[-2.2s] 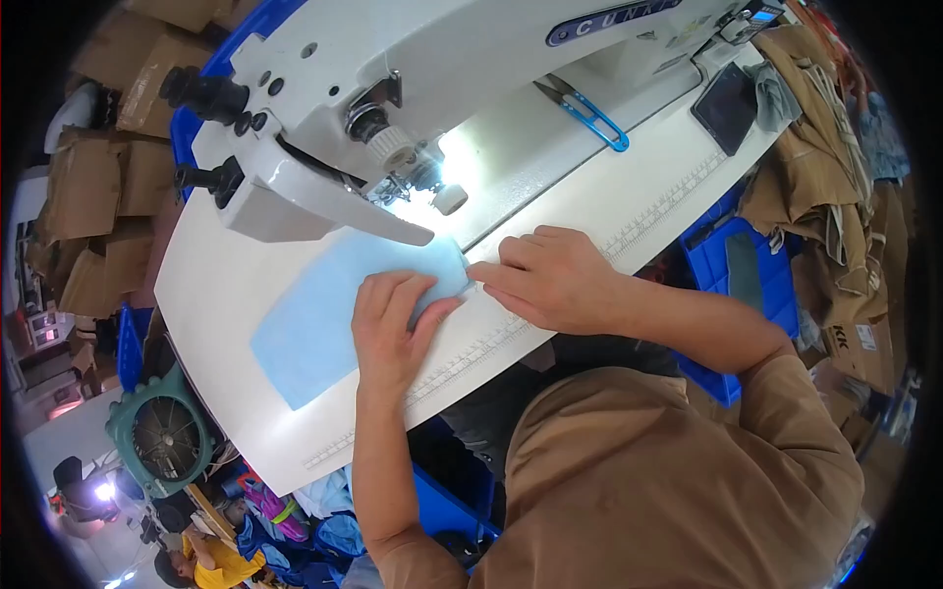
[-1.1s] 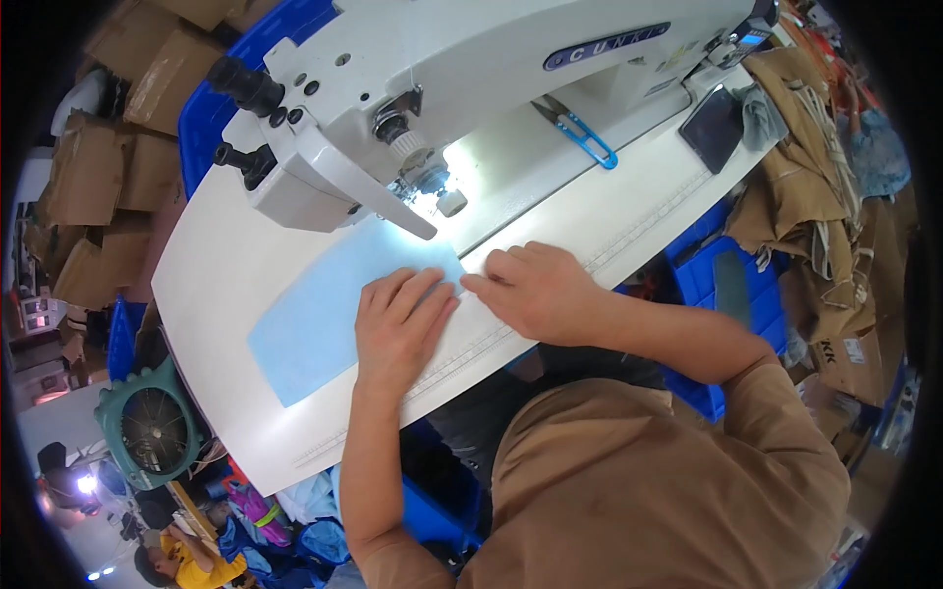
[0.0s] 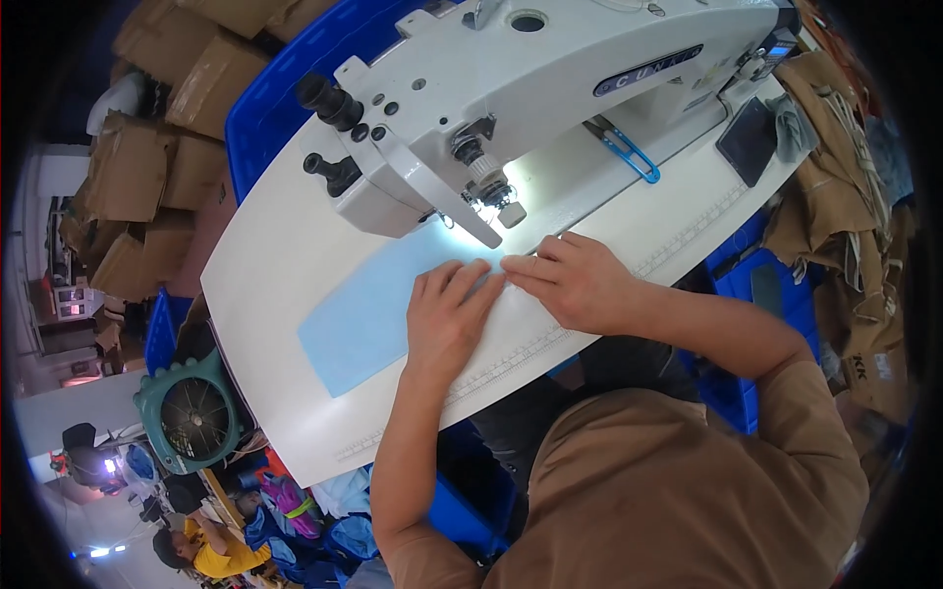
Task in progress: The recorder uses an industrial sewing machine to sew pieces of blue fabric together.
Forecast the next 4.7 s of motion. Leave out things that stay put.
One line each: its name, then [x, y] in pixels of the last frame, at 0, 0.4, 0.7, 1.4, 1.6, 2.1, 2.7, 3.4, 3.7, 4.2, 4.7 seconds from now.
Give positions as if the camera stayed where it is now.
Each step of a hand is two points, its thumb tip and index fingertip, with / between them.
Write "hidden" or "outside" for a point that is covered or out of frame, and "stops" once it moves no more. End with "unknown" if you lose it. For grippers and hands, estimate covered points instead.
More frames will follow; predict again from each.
light blue fabric panel: [401, 299] [391, 295] [387, 288] [372, 273] [369, 271] [360, 266] [361, 270] [362, 264] [348, 281] [350, 321] [384, 322]
left hand: [487, 296]/[496, 277] [480, 284]/[489, 266] [479, 269]/[483, 255] [458, 249]/[462, 236] [458, 241]/[459, 230] [445, 234]/[446, 223] [442, 230]/[437, 219] [449, 230]/[444, 224] [423, 261]/[424, 251] [301, 378]/[295, 362] [314, 408]/[291, 386]
right hand: [544, 290]/[516, 275] [535, 279]/[507, 263] [532, 266]/[505, 252] [517, 242]/[501, 234] [517, 238]/[512, 236] [516, 236]/[517, 232] [513, 225]/[516, 218] [517, 221]/[526, 216] [516, 228]/[519, 221] [352, 384]/[341, 369] [370, 395]/[364, 382]

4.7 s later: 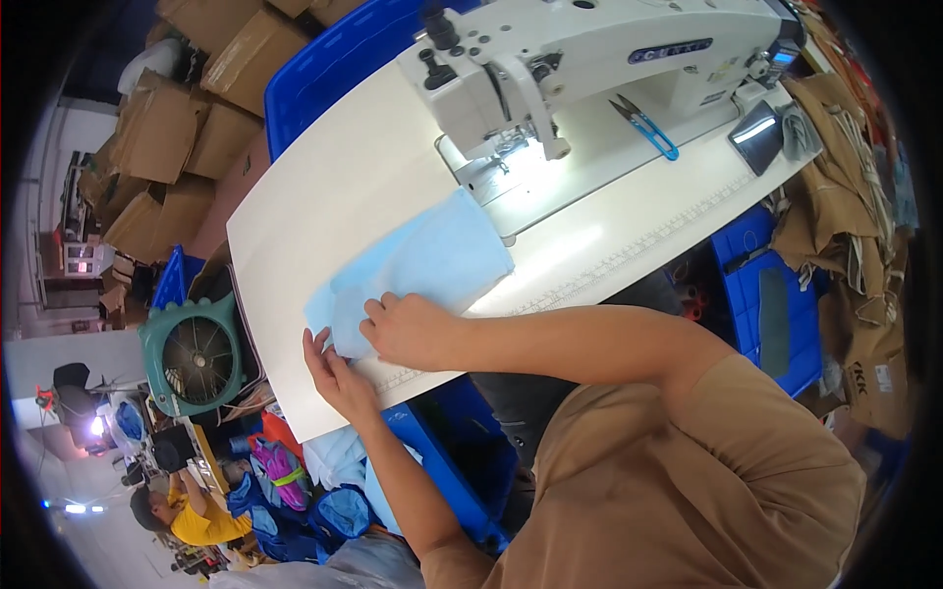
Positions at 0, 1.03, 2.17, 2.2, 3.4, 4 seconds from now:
light blue fabric panel: [413, 272] [413, 277] [513, 257] [512, 256] [492, 248] [498, 247]
left hand: [328, 353]/[308, 328] [351, 342]/[350, 336] [474, 223]/[463, 230] [474, 223]/[463, 230] [459, 229]/[451, 220] [514, 306]/[513, 283]
right hand: [389, 341]/[385, 328] [410, 359]/[413, 342] [694, 171]/[698, 161] [691, 161]/[692, 146] [521, 277]/[504, 250] [534, 265]/[524, 240]

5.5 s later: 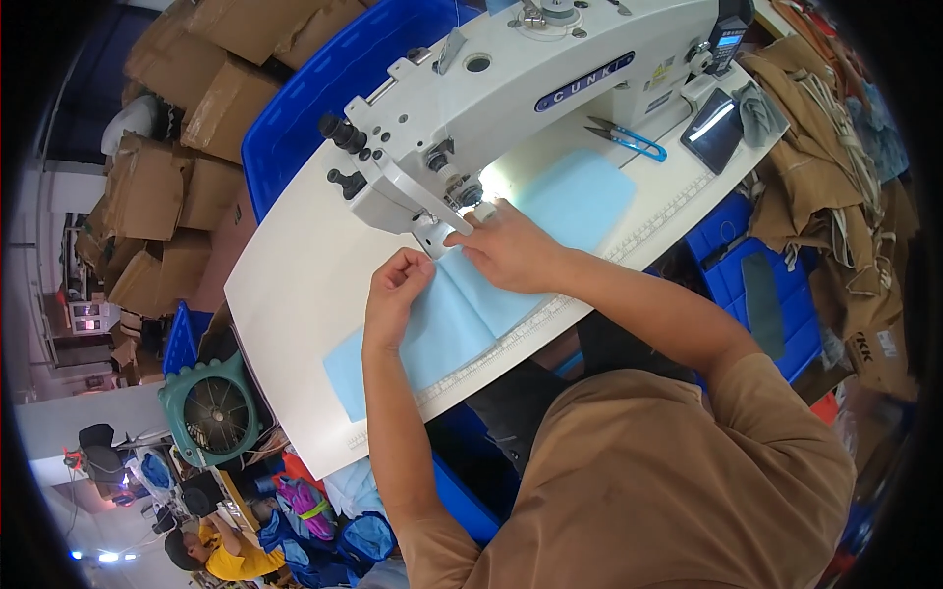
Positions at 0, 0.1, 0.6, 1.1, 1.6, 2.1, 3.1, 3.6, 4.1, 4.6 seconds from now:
light blue fabric panel: [471, 299] [472, 298] [471, 282] [471, 282] [473, 279] [473, 286] [479, 276] [483, 272] stops
blue-handled thread snips: [629, 140] [629, 140] [629, 140] [629, 140] [629, 140] [622, 137] [670, 143] stops
left hand: [431, 267]/[427, 269] [438, 267]/[433, 262] [437, 255]/[434, 249] [439, 262]/[433, 243] [454, 298]/[450, 268] [457, 302]/[452, 273] [465, 290]/[457, 261] [472, 284]/[463, 254] stops
right hand: [472, 249]/[454, 241] [473, 247]/[458, 242] [492, 293]/[468, 280] [502, 287]/[469, 274] [505, 272]/[476, 264] [637, 164]/[630, 147] [527, 264]/[510, 235] [500, 265]/[487, 238] [514, 264]/[497, 235] [531, 245]/[515, 217]

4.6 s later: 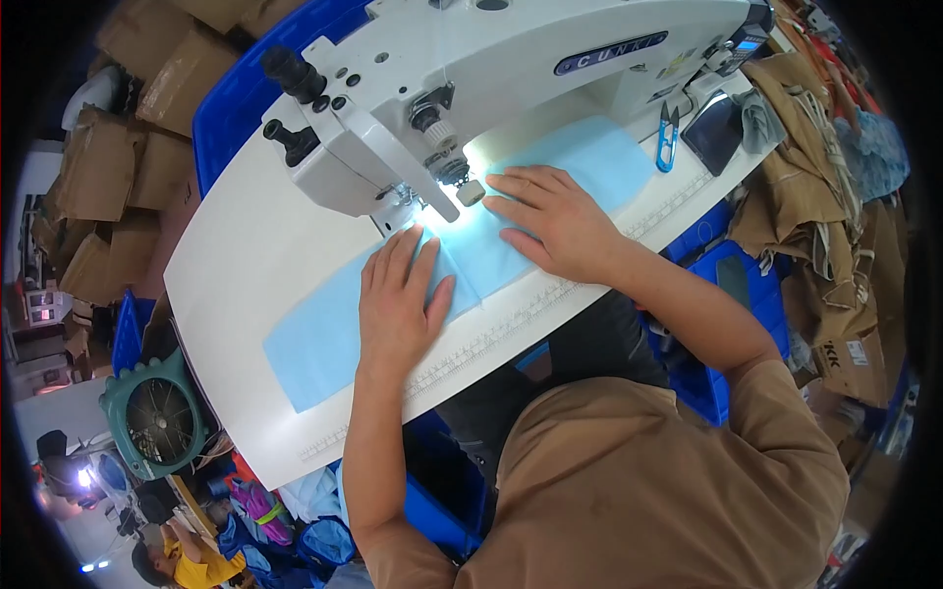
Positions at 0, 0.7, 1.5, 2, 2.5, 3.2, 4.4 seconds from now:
light blue fabric panel: [458, 262] [470, 257] [456, 257] [442, 254] [429, 258] [434, 260] [437, 248]
left hand: [440, 282]/[432, 244] [444, 284]/[435, 245] [432, 275]/[426, 246] [432, 267]/[427, 241] [418, 271]/[412, 243] [417, 266]/[406, 234] [418, 267]/[414, 228]
right hand: [509, 237]/[493, 204] [619, 154]/[627, 137] [601, 133]/[588, 124] [558, 177]/[555, 161] [436, 269]/[429, 242] [439, 275]/[429, 242] [461, 323]/[462, 303]

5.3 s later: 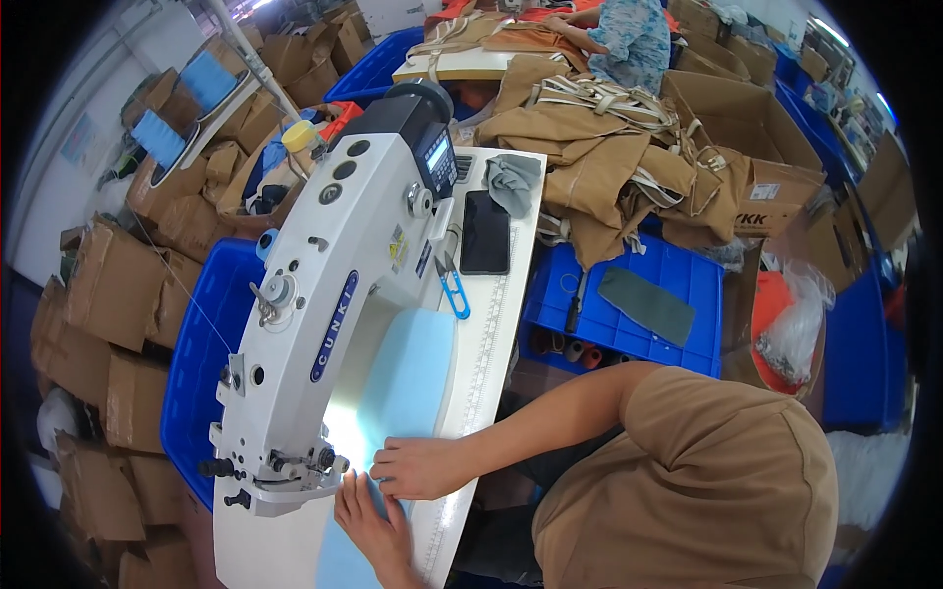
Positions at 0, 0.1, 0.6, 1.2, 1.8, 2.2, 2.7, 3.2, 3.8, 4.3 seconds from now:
light blue fabric panel: [376, 483] [377, 483] [383, 479] [385, 481] [395, 472] [395, 478] [395, 472] [390, 479] [382, 484] [378, 491]
right hand: [400, 497]/[400, 487] [401, 494]/[401, 485] [365, 455]/[363, 443] [376, 472]/[369, 460] [368, 434]/[356, 414] [366, 425]/[359, 418] [365, 423]/[360, 416] [361, 436]/[359, 427] [371, 472]/[370, 462] [384, 493]/[382, 483]

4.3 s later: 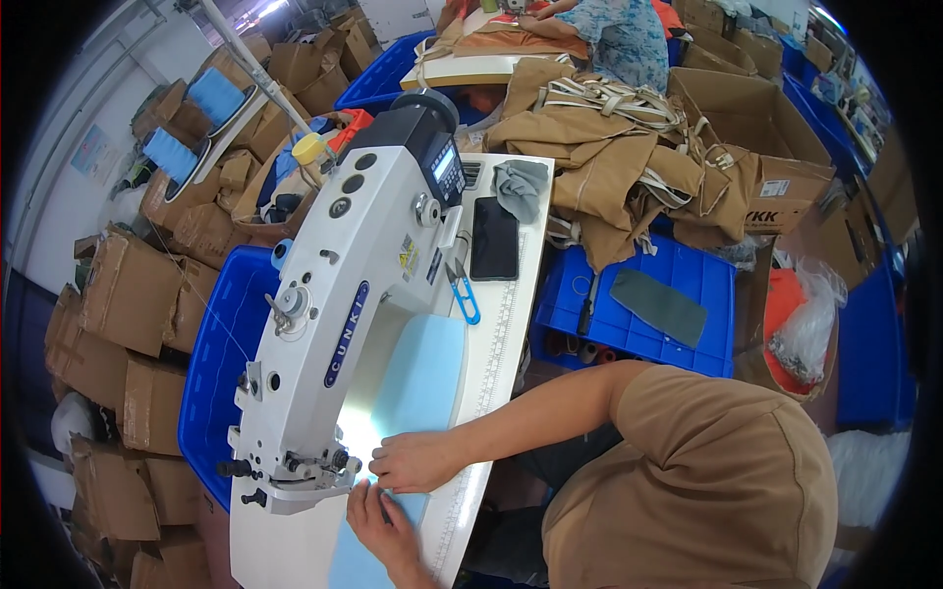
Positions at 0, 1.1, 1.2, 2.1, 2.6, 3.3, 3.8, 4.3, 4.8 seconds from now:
left hand: [383, 498]/[374, 488] [344, 514]/[356, 524] [341, 519]/[356, 535] [340, 521]/[348, 526] [371, 528]/[401, 552] unknown

